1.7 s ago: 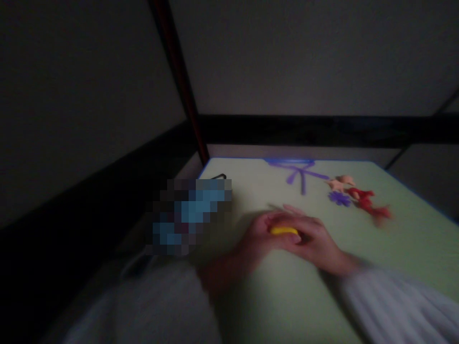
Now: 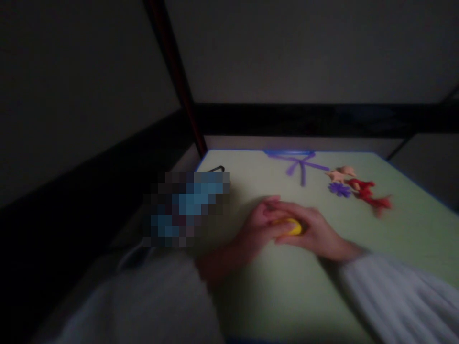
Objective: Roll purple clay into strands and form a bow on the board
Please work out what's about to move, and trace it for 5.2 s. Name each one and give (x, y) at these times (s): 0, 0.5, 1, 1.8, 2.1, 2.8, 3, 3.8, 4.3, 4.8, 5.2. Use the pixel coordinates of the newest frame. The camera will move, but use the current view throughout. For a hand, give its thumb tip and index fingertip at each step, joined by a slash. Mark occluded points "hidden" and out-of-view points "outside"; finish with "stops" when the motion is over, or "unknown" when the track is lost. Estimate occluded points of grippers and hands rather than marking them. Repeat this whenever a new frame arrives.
yellow clay lump: (292, 227) (288, 226) (281, 222) (292, 220) (297, 221) (292, 217) (289, 212) (286, 211) (282, 219) (297, 222) (289, 232)
left hand: (291, 225)/(281, 200) (300, 235)/(295, 218) (299, 230)/(294, 211) (300, 226)/(297, 206) (295, 227)/(295, 208) (283, 216)/(274, 199) (284, 218)/(273, 194) (284, 216)/(274, 191) (292, 227)/(285, 227) (301, 222)/(291, 238) (295, 215)/(299, 242)
right hand: (275, 243)/(267, 210) (279, 236)/(269, 210) (278, 235)/(268, 204) (283, 229)/(277, 198) (288, 230)/(280, 193) (291, 222)/(286, 190) (288, 224)/(285, 188) (291, 219)/(284, 193) (290, 227)/(280, 220) (291, 220)/(292, 223) (296, 212)/(287, 208)

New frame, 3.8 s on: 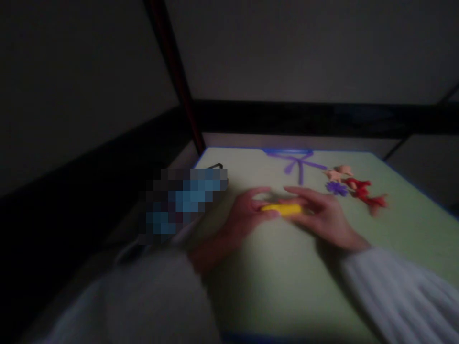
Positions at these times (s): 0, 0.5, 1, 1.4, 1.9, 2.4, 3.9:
yellow clay lump: (283, 209) (279, 217) (294, 220) (286, 230) (290, 224) (273, 197) (281, 204)
left hand: (281, 214)/(271, 190) (289, 225)/(282, 225) (297, 220)/(288, 236) (292, 213)/(296, 239) (293, 212)/(294, 237) (278, 199)/(270, 213) (278, 199)/(279, 217)
right hand: (287, 217)/(282, 191) (287, 225)/(277, 218) (288, 218)/(289, 220) (293, 210)/(284, 206) (297, 200)/(293, 199) (322, 170)/(312, 180) (295, 190)/(296, 188)

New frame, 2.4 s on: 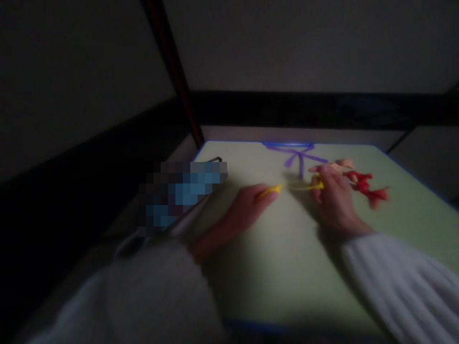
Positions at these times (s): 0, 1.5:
yellow clay lump: (273, 190) (281, 197)
left hand: (278, 192)/(269, 205) (278, 192)/(278, 209)
right hand: (322, 162)/(313, 173) (294, 182)/(296, 181)

